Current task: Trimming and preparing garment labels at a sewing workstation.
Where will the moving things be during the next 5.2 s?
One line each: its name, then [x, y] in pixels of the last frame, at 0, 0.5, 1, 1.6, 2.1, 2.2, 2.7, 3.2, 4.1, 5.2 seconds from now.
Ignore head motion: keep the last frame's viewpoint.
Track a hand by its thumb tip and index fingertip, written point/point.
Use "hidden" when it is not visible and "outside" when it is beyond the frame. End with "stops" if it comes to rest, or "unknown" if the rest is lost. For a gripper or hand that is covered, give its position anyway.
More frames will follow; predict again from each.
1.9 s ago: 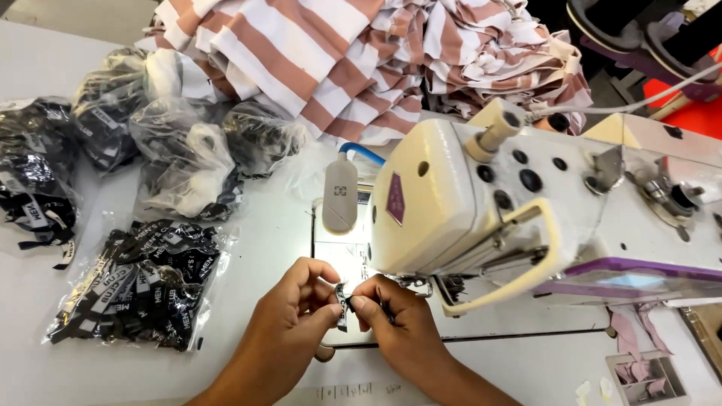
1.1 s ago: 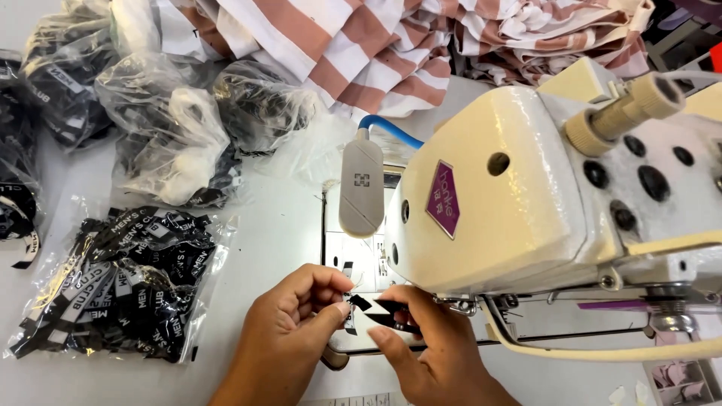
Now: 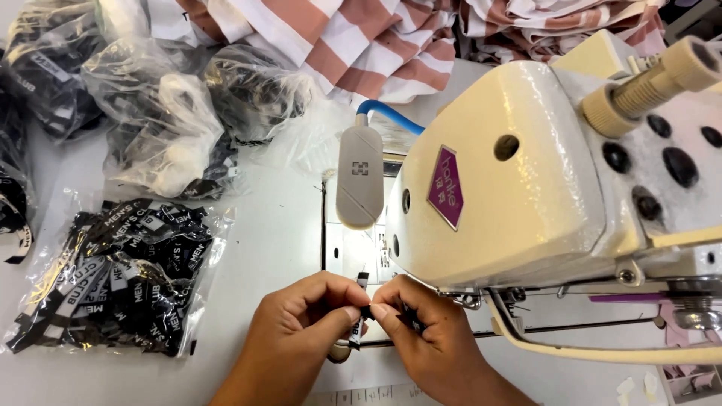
black thread snips: [411, 318] [392, 312] [390, 315] [391, 313] [389, 316] [389, 316] [385, 320] [384, 321] [375, 321] outside
black and white brand label: [359, 314] [353, 299] [351, 301] [355, 319] [351, 320] [349, 320] [349, 322] [350, 321] [349, 321] [353, 304]
left hand: [354, 311]/[368, 307] [348, 302]/[340, 287] [349, 302]/[340, 289] [356, 307]/[362, 305] [351, 311]/[353, 311] [347, 311]/[349, 309] [344, 310]/[350, 306] [346, 312]/[352, 306] [343, 310]/[355, 303] [352, 320]/[361, 314]
right hand: [376, 307]/[380, 321] [378, 315]/[395, 306] [376, 320]/[392, 305] [378, 316]/[393, 304] [375, 323]/[392, 306] [377, 322]/[391, 302] [373, 325]/[390, 315] [372, 322]/[389, 311] [371, 324]/[386, 313] [378, 387]/[351, 339]

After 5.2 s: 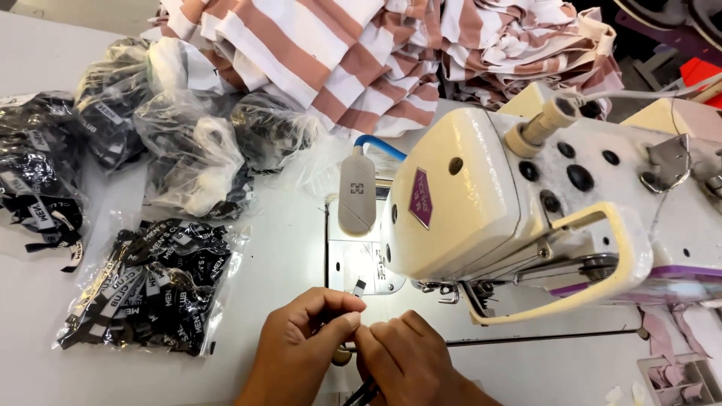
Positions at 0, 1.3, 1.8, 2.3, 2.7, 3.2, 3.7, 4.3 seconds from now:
black thread snips: [363, 392] [384, 318] [382, 321] [373, 324] [374, 325] [373, 325] [372, 323] [386, 362]
black and white brand label: [355, 300] [358, 306] [359, 312] [360, 318] [360, 319] [360, 321] [360, 317] [356, 310]
left hand: [355, 317]/[363, 312] [353, 323]/[374, 301] [354, 328]/[373, 308] [357, 332]/[374, 315] [354, 336]/[373, 316] [353, 336]/[374, 315] [359, 336]/[378, 313] [352, 314]/[367, 307]
right hand: [377, 362]/[354, 327] [380, 318]/[392, 301] [381, 321]/[390, 304] [374, 325]/[387, 304] [376, 327]/[387, 316] [379, 327]/[390, 320] [378, 324]/[390, 321] [367, 330]/[372, 339]

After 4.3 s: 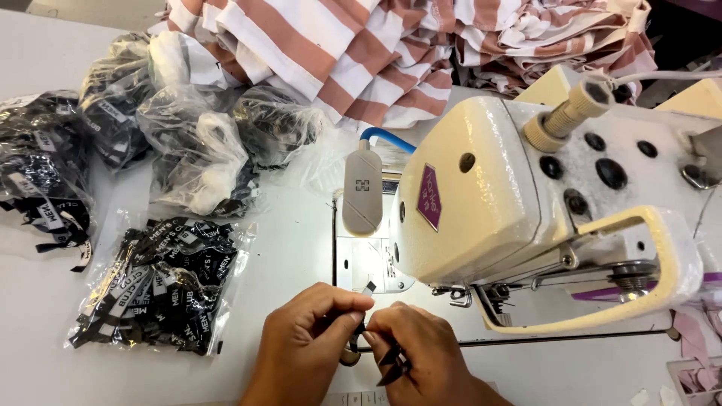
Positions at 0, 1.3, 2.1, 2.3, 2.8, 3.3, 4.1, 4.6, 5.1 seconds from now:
black thread snips: [393, 365] [385, 320] [378, 323] [388, 347] [412, 330] [415, 312] [397, 348] [387, 353] [389, 354]
black and white brand label: [361, 310] [357, 306] [359, 307] [356, 305] [365, 307] [370, 311] [345, 296] stops
small black size tag: hidden hidden hidden [362, 320] [373, 312] [368, 308] [361, 303] stops
left hand: [357, 314]/[373, 307] [346, 324]/[369, 297] [346, 324]/[371, 299] [341, 315]/[366, 292] [367, 317]/[368, 302] [368, 329]/[359, 318] [349, 303]/[343, 321] stops
right hand: [373, 332]/[378, 341] [375, 323]/[394, 318] [374, 323]/[391, 319] [371, 336]/[381, 303] [376, 316]/[382, 328] [379, 314]/[388, 336] [390, 329]/[373, 358] [375, 325]/[369, 367] [376, 325]/[367, 368]

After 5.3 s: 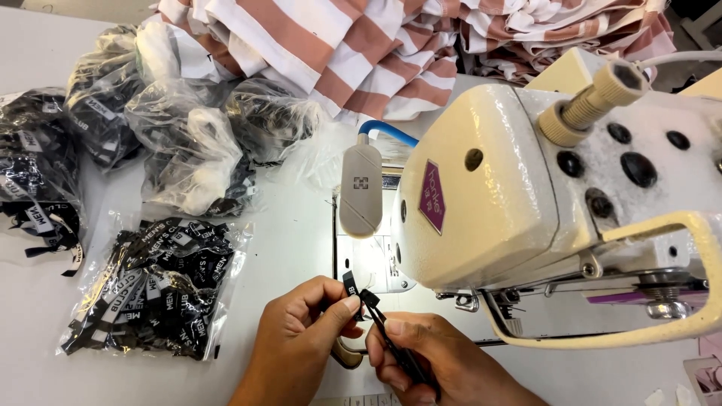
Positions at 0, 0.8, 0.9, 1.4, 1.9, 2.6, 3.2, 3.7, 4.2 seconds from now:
black thread snips: [397, 351] [398, 349] [396, 352] [396, 353] [397, 355] [398, 358] [403, 362] [413, 321] [417, 314]
black and white brand label: [351, 289] [363, 300] [353, 294] [352, 292] [353, 293] [354, 297] [357, 305] [367, 318] [371, 325]
small black size tag: [369, 298] [379, 310] [371, 303] [369, 301] [371, 305] [370, 310] [375, 317] [377, 326] hidden
left hand: [355, 301]/[352, 318] [363, 311]/[356, 328] [357, 306]/[354, 324] [353, 304]/[351, 320] [353, 307]/[350, 322] [352, 312]/[349, 327] [357, 320]/[355, 331] [366, 324]/[353, 341] [371, 327]/[372, 321]
right hand: [383, 322]/[378, 364] [384, 319]/[377, 362] [384, 323]/[377, 367] [383, 323]/[378, 367] [383, 325]/[377, 372] [381, 325]/[377, 373] [381, 331]/[389, 382] [384, 326]/[390, 339] [379, 321]/[391, 329]

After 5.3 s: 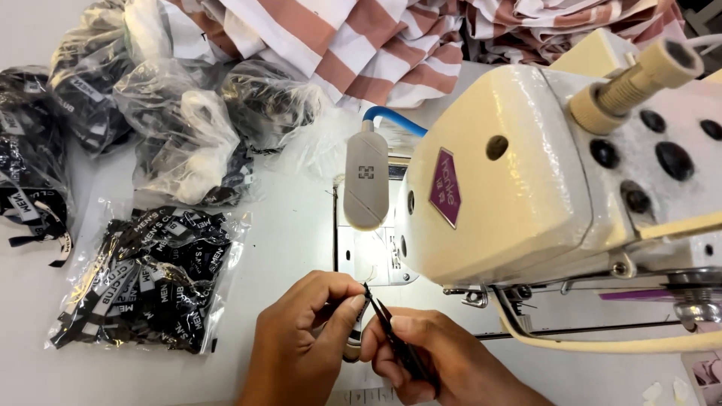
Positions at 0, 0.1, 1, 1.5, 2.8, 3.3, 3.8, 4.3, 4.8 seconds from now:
black thread snips: [397, 342] [398, 343] [397, 344] [397, 347] hidden outside outside outside [505, 390]
black and white brand label: [363, 298] [364, 298] [362, 299] [364, 299] [389, 317] [546, 394] [559, 385] outside [448, 378]
left hand: [356, 299]/[362, 306] [355, 302]/[362, 305] [353, 303]/[361, 306] [355, 308]/[361, 306] [370, 335]/[384, 324] [536, 391]/outside outside/[554, 403] outside [447, 386]/[449, 405]

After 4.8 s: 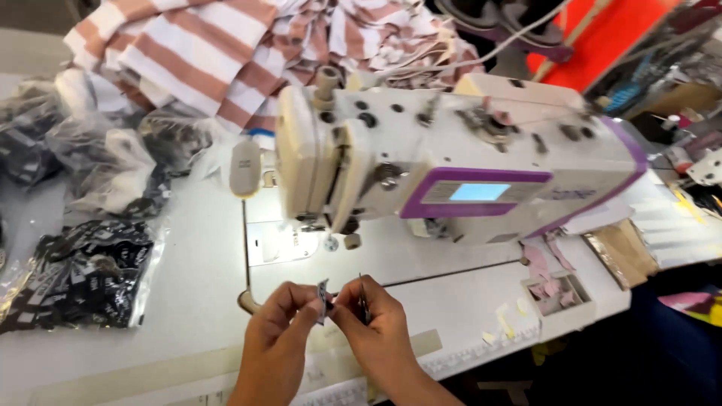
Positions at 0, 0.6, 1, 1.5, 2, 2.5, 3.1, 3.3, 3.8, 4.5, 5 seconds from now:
black thread snips: [364, 307] [308, 277] [302, 277] [303, 279] [298, 276] [314, 251] [373, 277] [390, 281] [406, 289] [404, 305] [409, 314]
black and white brand label: [322, 302] [279, 242] [279, 242] [282, 246] [280, 241] [280, 242] [310, 274] [337, 278] [342, 303] [355, 312] [360, 311]
small black size tag: hidden hidden hidden hidden [290, 247] [290, 249] [338, 292] [355, 299] [369, 309] [366, 309] [367, 315]
left hand: [318, 304]/[319, 315] [273, 250]/[275, 262] [274, 250]/[277, 260] [279, 251]/[281, 261] [281, 249]/[283, 257] [279, 252]/[282, 260] [304, 284]/[304, 282] [318, 298]/[342, 294] [342, 293]/[349, 286] [359, 316]/[363, 316] [357, 314]/[360, 326]
right hand: [335, 304]/[344, 314] [305, 254]/[288, 284] [299, 257]/[286, 291] [300, 258]/[288, 291] [296, 254]/[286, 283] [302, 255]/[296, 265] [349, 281]/[350, 288] [363, 289]/[365, 294] [379, 297]/[379, 303] [375, 307]/[369, 308] [376, 319]/[370, 310]

